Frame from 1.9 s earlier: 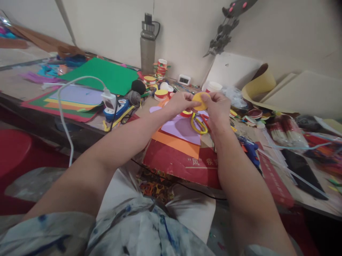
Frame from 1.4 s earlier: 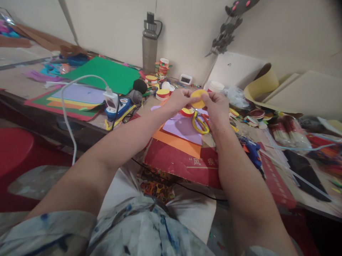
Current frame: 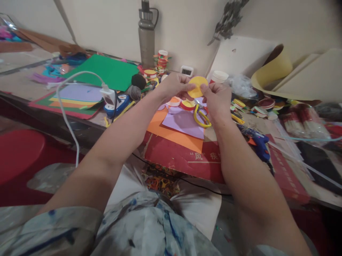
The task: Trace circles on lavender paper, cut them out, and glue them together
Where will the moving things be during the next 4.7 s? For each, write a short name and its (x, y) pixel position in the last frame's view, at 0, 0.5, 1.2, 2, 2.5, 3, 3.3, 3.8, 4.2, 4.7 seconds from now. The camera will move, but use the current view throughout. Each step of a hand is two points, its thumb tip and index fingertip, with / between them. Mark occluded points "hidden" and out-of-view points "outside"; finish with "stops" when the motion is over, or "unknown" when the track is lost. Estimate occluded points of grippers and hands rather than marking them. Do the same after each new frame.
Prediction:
yellow paper circle: (197, 87) (195, 95) (181, 74) (155, 103) stops
red paper ring with yellow top: (188, 105) (188, 105) (188, 105) (188, 105) (187, 102) (190, 84) (181, 83) (175, 96) (173, 97) (172, 97)
left hand: (201, 86)/(195, 86) (204, 86)/(194, 91) (181, 71)/(180, 74) (165, 91)/(163, 92) (184, 88)/(186, 89) (198, 84)/(196, 80) (187, 92)/(184, 76) (177, 105)/(180, 97) (175, 106)/(177, 95) (181, 91)/(180, 88)
right hand: (198, 79)/(202, 92) (197, 81)/(201, 95) (203, 77)/(197, 95) (205, 89)/(202, 93) (192, 108)/(188, 108) (192, 96)/(191, 95) (194, 91)/(195, 88) (201, 91)/(198, 89) (204, 95)/(206, 96) (196, 97)/(193, 99)

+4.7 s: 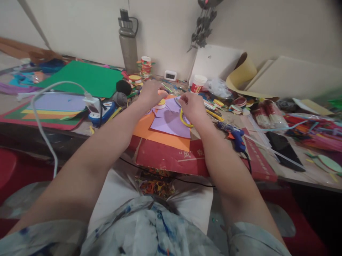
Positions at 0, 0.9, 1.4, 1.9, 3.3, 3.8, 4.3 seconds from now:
red paper ring with yellow top: (161, 102) (161, 102) (161, 102) (161, 102) (160, 101) (145, 80) (141, 88)
white paper ring: (160, 106) (160, 106) (160, 106) hidden (158, 104) (144, 85) hidden
scissors with yellow and red handles: (184, 114) (184, 114) (184, 114) (184, 114) (207, 93) stops
left hand: (167, 95)/(166, 93) (241, 159)/(249, 145) (238, 158)/(245, 146) (191, 90)/(195, 91) (160, 107)/(161, 98) (149, 88)/(144, 78) (144, 97)/(140, 86)

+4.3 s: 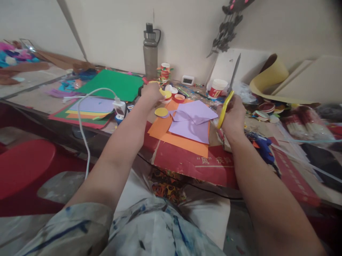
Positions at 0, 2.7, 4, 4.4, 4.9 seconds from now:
red paper ring with yellow top: (161, 92) (150, 100) stops
scissors with yellow and red handles: (229, 96) (207, 116) stops
lavender paper with traced circles: (199, 112) (178, 57) hidden (185, 64) (189, 61)
lavender paper scraps: (180, 117) (180, 117) (179, 115) (169, 145) hidden
left hand: (162, 100)/(160, 90) (169, 67)/(170, 65) unknown
right hand: (219, 107)/(222, 95) (207, 118)/(213, 113) (184, 120)/(181, 120) (182, 148)/(181, 150) (211, 123)/(211, 120)

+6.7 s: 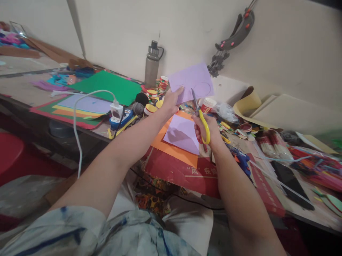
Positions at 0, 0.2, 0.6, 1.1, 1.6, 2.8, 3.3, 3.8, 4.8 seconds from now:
scissors with yellow and red handles: (200, 114) (200, 114) (201, 115) (198, 115) (200, 116) (198, 123) (201, 121) stops
lavender paper with traced circles: (191, 82) (193, 85) (195, 85) (192, 92) (194, 95) hidden (192, 104) (191, 104) (193, 107)
left hand: (184, 86)/(183, 81) (187, 89)/(185, 82) (189, 90)/(187, 84) (186, 89)/(184, 87) (188, 91)/(187, 91) unknown
right hand: (187, 113)/(195, 121) (187, 113)/(194, 119) (188, 112)/(193, 118) (187, 116)/(192, 120) (188, 114)/(194, 120) (192, 124)/(192, 125) (194, 124)/(192, 123) (196, 125)/(193, 124) (193, 122)/(194, 124)

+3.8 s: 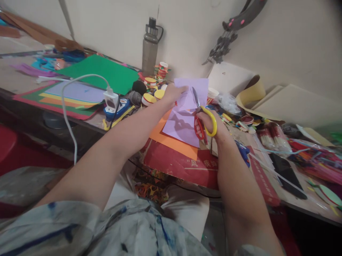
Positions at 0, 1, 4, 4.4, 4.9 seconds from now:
scissors with yellow and red handles: (202, 112) (202, 112) (202, 105) stops
lavender paper with traced circles: (191, 94) (194, 97) (193, 79) (195, 79) (199, 84)
left hand: (188, 88)/(186, 86) (191, 92)/(191, 93) (189, 79)/(187, 78) (192, 80)/(190, 80) (197, 85)/(193, 83)
right hand: (196, 117)/(193, 115) (193, 113)/(194, 115) (192, 101)/(195, 111) (195, 99)/(195, 111) (195, 99)/(196, 110)

